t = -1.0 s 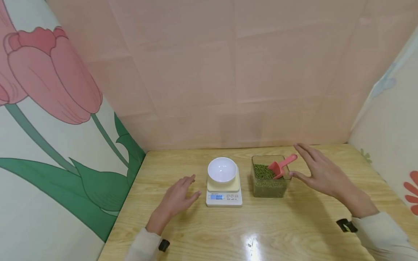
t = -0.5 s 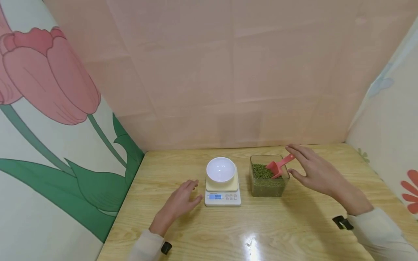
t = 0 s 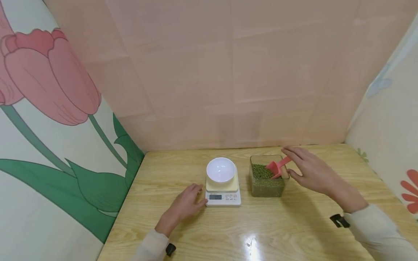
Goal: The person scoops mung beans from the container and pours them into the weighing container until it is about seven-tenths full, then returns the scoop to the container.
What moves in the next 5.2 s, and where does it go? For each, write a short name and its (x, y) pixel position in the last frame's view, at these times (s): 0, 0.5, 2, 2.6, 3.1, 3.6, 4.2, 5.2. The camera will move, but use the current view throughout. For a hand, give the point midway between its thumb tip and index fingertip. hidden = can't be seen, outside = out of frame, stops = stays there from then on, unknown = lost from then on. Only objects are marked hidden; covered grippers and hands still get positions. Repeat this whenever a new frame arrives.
left hand: (212, 193) (214, 196) (218, 199) stops
right hand: (292, 161) (291, 161) (289, 168) (289, 170) (292, 168) (292, 166) stops

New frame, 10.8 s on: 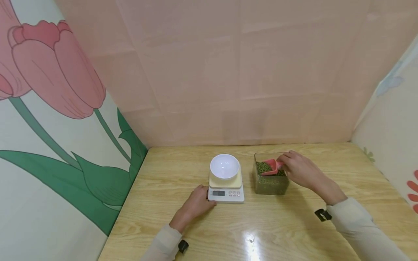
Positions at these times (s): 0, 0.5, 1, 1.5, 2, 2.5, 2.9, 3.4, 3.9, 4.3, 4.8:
pink plastic scoop: (274, 165) (274, 165) (274, 163) (274, 162) (275, 161) (277, 160) (277, 158) (275, 156) (267, 154) (259, 153) (252, 154)
right hand: (288, 164) (289, 164) (290, 163) (291, 163) (293, 161) (294, 161) (295, 159) (292, 157) (284, 155) (276, 154) (268, 155)

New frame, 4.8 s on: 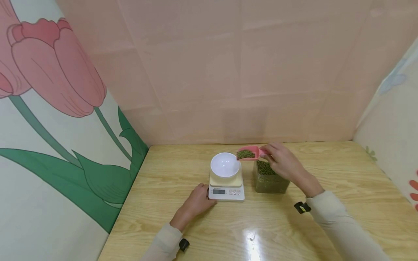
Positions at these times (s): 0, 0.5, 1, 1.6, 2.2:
pink plastic scoop: (253, 153) (247, 154) (244, 156) (241, 162) (240, 162)
right hand: (269, 153) (263, 154) (261, 155) (257, 161) (256, 162)

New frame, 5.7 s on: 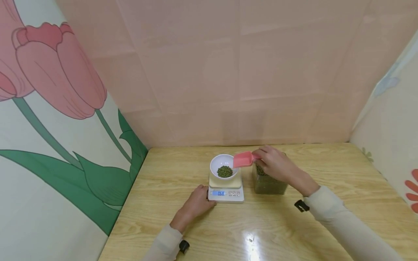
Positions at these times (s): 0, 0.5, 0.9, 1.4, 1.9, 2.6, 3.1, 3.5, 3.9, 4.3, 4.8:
pink plastic scoop: (246, 159) (252, 157) (260, 157) (268, 157) (273, 156) (279, 158) (279, 161) (278, 162) (277, 163) stops
right hand: (261, 159) (268, 157) (277, 157) (286, 157) (291, 157) (297, 158) (295, 160) (293, 162) (292, 162) (290, 162) (287, 162)

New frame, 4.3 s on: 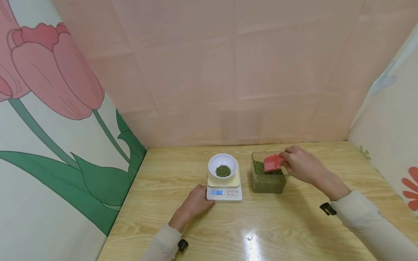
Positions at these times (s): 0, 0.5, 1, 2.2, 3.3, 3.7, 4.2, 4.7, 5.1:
right hand: (288, 161) (285, 162) (283, 162) (279, 163) (276, 164) stops

